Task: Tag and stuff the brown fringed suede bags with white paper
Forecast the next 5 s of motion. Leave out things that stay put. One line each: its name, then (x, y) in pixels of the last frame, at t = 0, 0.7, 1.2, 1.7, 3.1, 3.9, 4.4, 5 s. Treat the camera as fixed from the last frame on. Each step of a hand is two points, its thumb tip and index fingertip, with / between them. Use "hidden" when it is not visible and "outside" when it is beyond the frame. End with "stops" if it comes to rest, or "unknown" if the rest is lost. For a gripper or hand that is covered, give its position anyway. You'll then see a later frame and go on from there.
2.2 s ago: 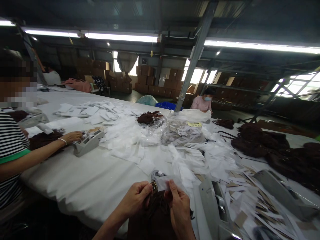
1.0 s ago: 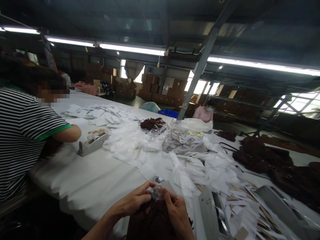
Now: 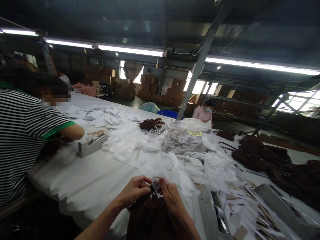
brown fringed suede bag: (151, 219) (151, 217) (152, 219) (152, 218) (156, 218) (169, 225) (162, 213) (151, 204)
translucent white paper sleeve: (158, 183) (155, 174) (157, 172) (157, 173) (162, 175) (174, 139) (166, 153) (160, 161)
left hand: (152, 189)/(153, 183) (150, 179)/(152, 177) (152, 181)/(152, 179) (152, 181)/(152, 179) (158, 180)/(157, 186) (168, 156)/(166, 144) (158, 168)/(159, 170) (157, 171)/(155, 162)
right hand: (160, 176)/(158, 193) (153, 181)/(151, 183) (157, 181)/(154, 186) (159, 185)/(156, 186) (162, 183)/(157, 180) (167, 143)/(167, 152) (165, 157)/(162, 153) (153, 160)/(153, 163)

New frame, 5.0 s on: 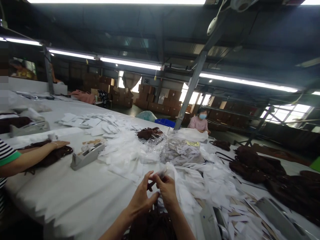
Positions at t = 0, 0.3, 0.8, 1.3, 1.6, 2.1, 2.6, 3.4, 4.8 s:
brown fringed suede bag: (153, 225) (154, 224) (157, 231) (155, 239) outside (152, 230) (150, 225) (150, 222) (147, 229)
translucent white paper sleeve: (161, 175) (160, 181) (180, 161) (164, 169) (168, 164) (156, 166) (154, 168) (150, 169) (152, 172)
left hand: (158, 186)/(156, 176) (154, 188)/(157, 186) (158, 185)/(159, 190) (158, 174)/(158, 179) (157, 175)/(156, 179) (151, 173)/(150, 170) (148, 173)/(146, 174) (147, 174)/(145, 176) (149, 186)/(148, 180)
right hand: (154, 174)/(153, 177) (151, 179)/(154, 182) (165, 151)/(167, 159) (160, 171)/(157, 178) (156, 166)/(155, 172) (150, 170)/(149, 181) (150, 176)/(150, 177) (151, 177)/(151, 177) (150, 186)/(149, 191)

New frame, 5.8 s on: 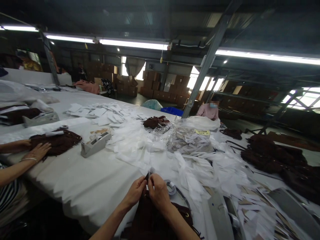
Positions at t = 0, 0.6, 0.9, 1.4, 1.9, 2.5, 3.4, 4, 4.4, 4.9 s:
brown fringed suede bag: (155, 222) (157, 226) (159, 225) (156, 221) (156, 227) (156, 230) (157, 225) stops
translucent white paper sleeve: (153, 171) (154, 180) (152, 179) (163, 172) (150, 174) (147, 179) (159, 171) (159, 180) (161, 177) (160, 181)
left hand: (148, 180)/(148, 186) (146, 177)/(147, 178) (145, 176)/(144, 183) (147, 189)/(148, 191) (146, 187)/(147, 188) (143, 195)/(140, 191) unknown
right hand: (151, 180)/(149, 184) (146, 191)/(143, 195) (148, 186)/(147, 197) (154, 173)/(155, 175) (148, 185)/(148, 192) (146, 194)/(145, 199) (155, 186)/(152, 189) (157, 176)/(154, 182) (156, 178)/(153, 181) (160, 178)/(155, 180)

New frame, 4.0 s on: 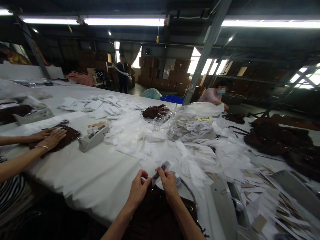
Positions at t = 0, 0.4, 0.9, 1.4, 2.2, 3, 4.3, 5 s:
brown fringed suede bag: (158, 217) (159, 216) (158, 215) (158, 214) (157, 215) (157, 211) (160, 198) (158, 222)
translucent white paper sleeve: (161, 171) (162, 168) (162, 171) (163, 169) (153, 162) (143, 156) (159, 166) (170, 172)
left hand: (151, 177)/(150, 178) (152, 177)/(149, 181) (152, 180)/(150, 184) (152, 180)/(151, 186) (146, 171)/(144, 174) (143, 171)/(146, 168) (149, 179)/(151, 183) (146, 190)/(144, 178)
right hand: (158, 167)/(156, 173) (157, 169)/(155, 172) (161, 169)/(156, 171) (159, 171)/(154, 172) (147, 180)/(144, 181) (144, 175)/(143, 182) (161, 159)/(163, 160) (176, 164)/(176, 162)

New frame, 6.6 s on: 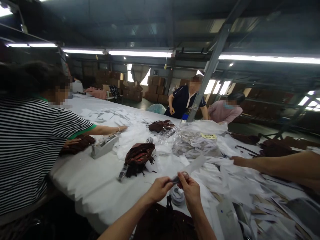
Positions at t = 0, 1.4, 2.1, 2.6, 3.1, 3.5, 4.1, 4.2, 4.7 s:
brown fringed suede bag: (164, 225) (170, 236) (172, 237) (173, 239) outside (173, 237) (171, 239) outside outside
translucent white paper sleeve: (185, 172) (169, 175) (175, 182) (169, 189) (167, 193) (167, 193) (167, 193) (165, 194) (165, 186)
left hand: (174, 184)/(172, 186) (153, 186)/(159, 191) (154, 200)/(155, 209) (154, 204)/(155, 209) (152, 208)/(152, 216) (151, 208)/(149, 218) (151, 207)/(146, 214) (149, 208)/(145, 215) (152, 201)/(151, 201)
right hand: (179, 174)/(179, 177) (162, 180)/(165, 189) (171, 178)/(170, 190) (172, 176)/(169, 184) (170, 181)/(168, 187) (172, 184)/(171, 194) (173, 181)/(170, 184) (173, 182)/(170, 185) (169, 177)/(168, 179)

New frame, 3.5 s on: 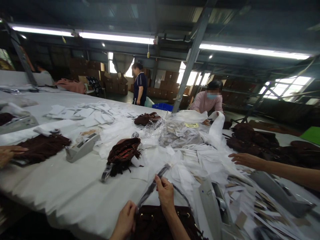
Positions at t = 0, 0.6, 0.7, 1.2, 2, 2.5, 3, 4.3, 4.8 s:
brown fringed suede bag: (159, 225) (157, 229) (157, 233) outside (157, 227) (162, 231) (161, 229) (157, 227) (157, 231)
translucent white paper sleeve: (153, 185) (152, 185) (151, 186) (150, 179) (157, 174) (160, 179) (158, 177) (155, 178) (155, 182)
left hand: (138, 201)/(136, 211) (136, 202)/(132, 209) (135, 203)/(132, 210) (138, 195)/(137, 195) (154, 173)/(152, 183) (157, 180)/(157, 173) (156, 178)/(152, 185) (154, 181)/(157, 179) (155, 184)/(157, 184)
right hand: (156, 175)/(156, 185) (157, 173)/(155, 176) (157, 173)/(155, 177) (153, 170)/(153, 171) (157, 181)/(155, 184) (163, 180)/(159, 170) (160, 178)/(160, 167) (157, 177)/(155, 175) (153, 181)/(157, 182)

